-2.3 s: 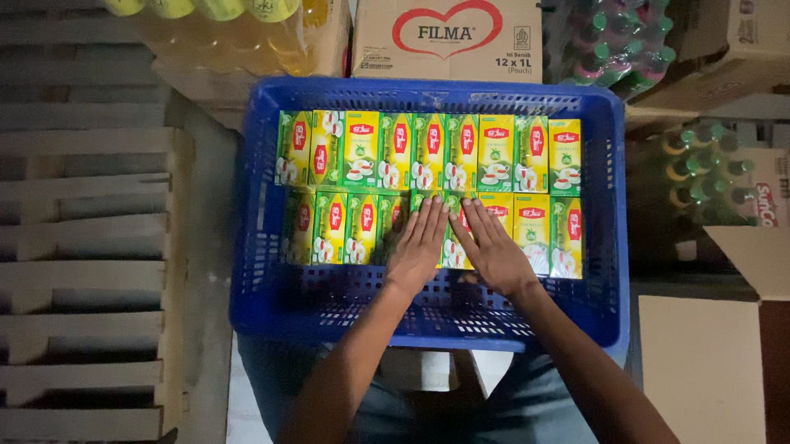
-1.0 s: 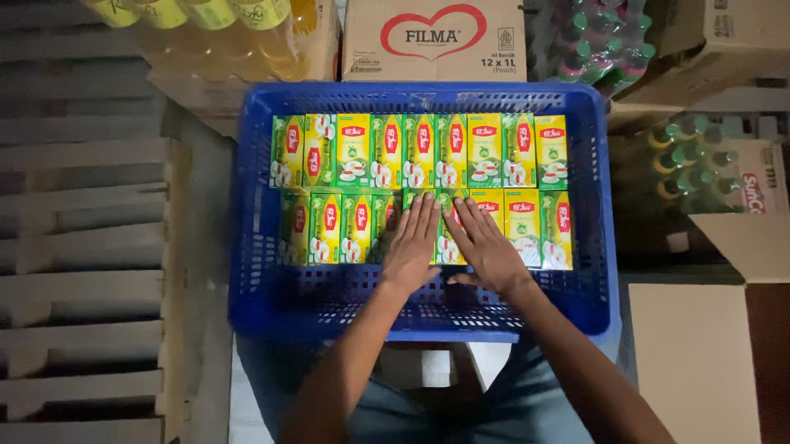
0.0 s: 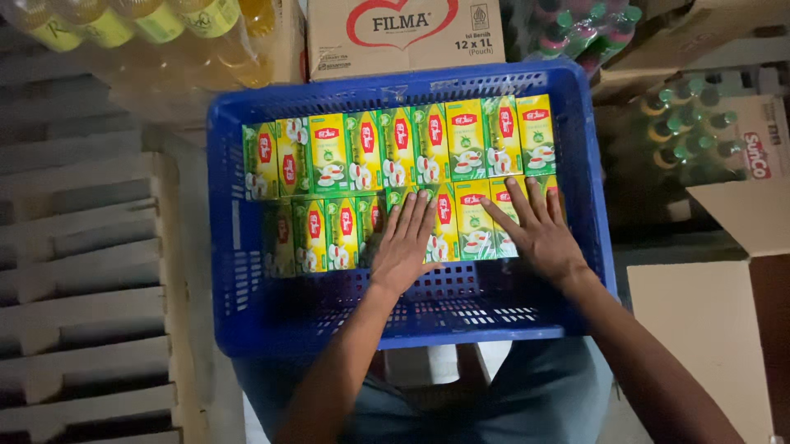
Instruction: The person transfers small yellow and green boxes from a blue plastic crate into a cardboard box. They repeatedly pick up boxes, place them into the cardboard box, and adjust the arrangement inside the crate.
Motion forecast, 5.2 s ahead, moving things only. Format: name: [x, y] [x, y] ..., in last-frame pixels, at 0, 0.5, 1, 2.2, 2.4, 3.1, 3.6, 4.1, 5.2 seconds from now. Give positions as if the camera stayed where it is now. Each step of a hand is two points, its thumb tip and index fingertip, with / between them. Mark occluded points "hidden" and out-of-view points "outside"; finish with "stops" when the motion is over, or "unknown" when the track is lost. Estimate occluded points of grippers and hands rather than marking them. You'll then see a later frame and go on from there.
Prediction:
empty brown cardboard box: [747, 321] [747, 321] outside [765, 320] [758, 325] outside outside outside outside
left hand: [438, 265]/[437, 202] [463, 260]/[453, 202] [649, 323]/[674, 296] [693, 250]/[698, 245] [680, 257]/[694, 250] [725, 421]/[733, 373] outside outside outside
right hand: [518, 241]/[486, 203] [564, 286]/[586, 237] outside [788, 434]/outside [766, 439]/outside outside outside outside outside

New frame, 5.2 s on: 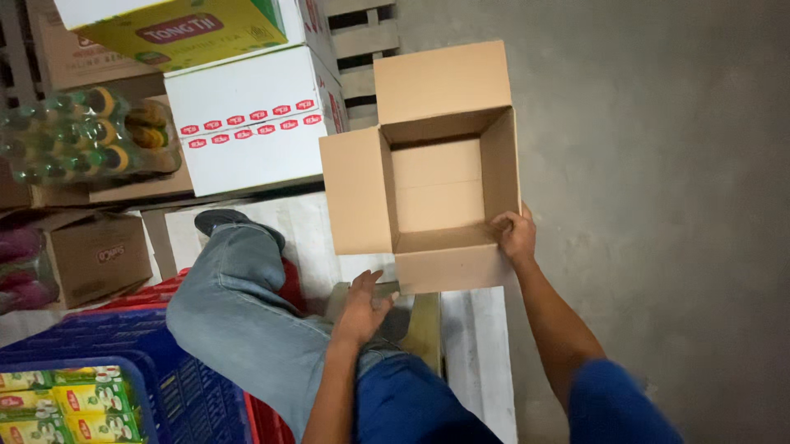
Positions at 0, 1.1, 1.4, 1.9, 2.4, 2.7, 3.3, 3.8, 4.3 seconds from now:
empty brown cardboard box: [444, 185] [444, 191] [458, 194] [406, 142] stops
white and yellow Tong Tji carton: [173, 27] [173, 27] [173, 27] [173, 27] [173, 27] outside outside outside [116, 30]
left hand: [392, 295]/[382, 271] [384, 289]/[375, 268] [385, 289]/[375, 269] [383, 294]/[374, 270] [251, 233]/[248, 218] [89, 146]/[96, 141] [19, 81]/[82, 91] [102, 97]/[118, 99] [117, 127]/[112, 137]
right hand: [508, 223]/[492, 223] [370, 252]/[384, 202] [403, 249]/[419, 210] [385, 242]/[396, 221] [323, 138]/[325, 122] outside outside [222, 25]/[228, 34] [225, 77]/[237, 83]

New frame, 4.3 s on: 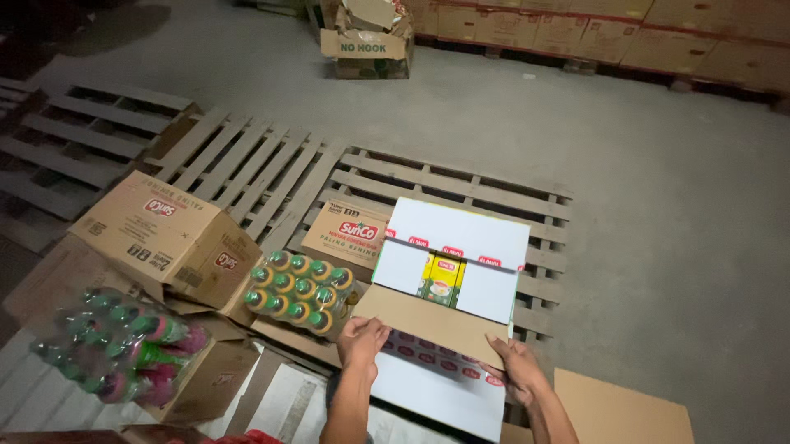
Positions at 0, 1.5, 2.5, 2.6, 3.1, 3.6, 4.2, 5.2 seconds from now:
white and yellow Tong Tji carton: [444, 279] [429, 339] [427, 339] [427, 339] [430, 344] [431, 349] [431, 345] [430, 339]
left hand: [378, 319]/[370, 323] [387, 430]/[363, 383] [341, 358]/[343, 335] [324, 354]/[319, 327] [341, 364]/[342, 353] [344, 370]/[343, 371] [346, 376]/[328, 363] outside
right hand: [487, 336]/[487, 340] [439, 317]/[456, 283] [539, 350]/[531, 304] [545, 344]/[542, 317] [504, 352]/[501, 360] [497, 360]/[496, 368] [484, 356]/[506, 345] [419, 333]/[402, 311]

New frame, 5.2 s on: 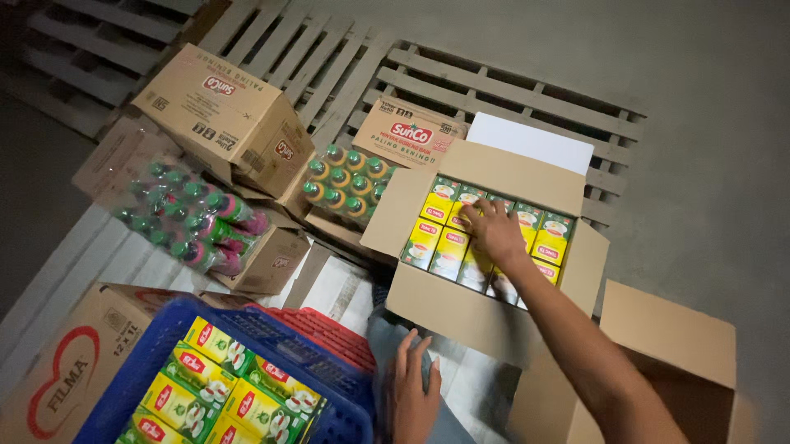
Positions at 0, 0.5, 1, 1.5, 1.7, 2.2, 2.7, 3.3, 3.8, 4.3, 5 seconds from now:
small yellow and green Tong Tji tea box: [465, 207] [465, 211] [467, 211] [463, 207] [424, 235] [270, 426] outside outside outside outside outside
left hand: [436, 360]/[431, 340] [438, 359]/[436, 344] [437, 359]/[440, 347] [433, 394]/[436, 372] outside/[433, 431] outside outside outside outside outside outside
right hand: [481, 233]/[465, 210] [474, 218]/[448, 203] [482, 218]/[448, 204] [486, 222]/[477, 188] [436, 262]/[443, 225] [285, 443]/[284, 407] outside outside outside outside outside

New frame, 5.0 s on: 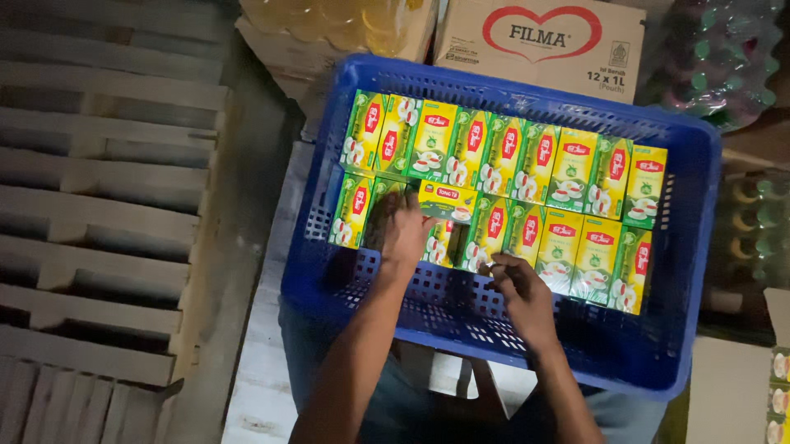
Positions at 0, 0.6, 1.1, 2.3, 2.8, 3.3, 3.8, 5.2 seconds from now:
small yellow and green Tong Tji tea box: outside outside outside outside outside outside outside [433, 266]
left hand: [438, 221]/[415, 191] [438, 212]/[410, 182] [488, 258]/[486, 232] [699, 406]/[725, 390] [711, 414]/[733, 398] [700, 413]/[725, 397] [695, 421]/[724, 406] [423, 266]/[402, 273]
right hand: [492, 275]/[488, 257] [493, 270]/[491, 258] [554, 316]/[548, 316] outside outside outside outside [491, 296]/[494, 262]

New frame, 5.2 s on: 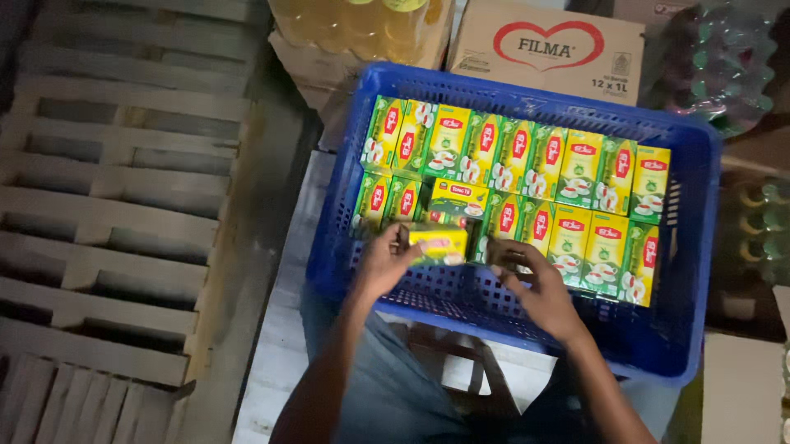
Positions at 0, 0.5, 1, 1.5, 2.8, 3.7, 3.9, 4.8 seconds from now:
small yellow and green Tong Tji tea box: [438, 244] [450, 230] stops
left hand: [429, 244]/[409, 252] [439, 215]/[421, 231] [457, 210]/[421, 193] [441, 242]/[427, 183] [441, 247]/[438, 184] [444, 251]/[425, 168] [432, 250]/[401, 182] [711, 402]/[756, 381]
right hand: [493, 272]/[496, 241] [506, 269]/[511, 249] [492, 286]/[492, 259] [462, 259]/[475, 203] [456, 256]/[475, 200] [455, 268]/[492, 198] [495, 258]/[525, 207] outside/[788, 429]

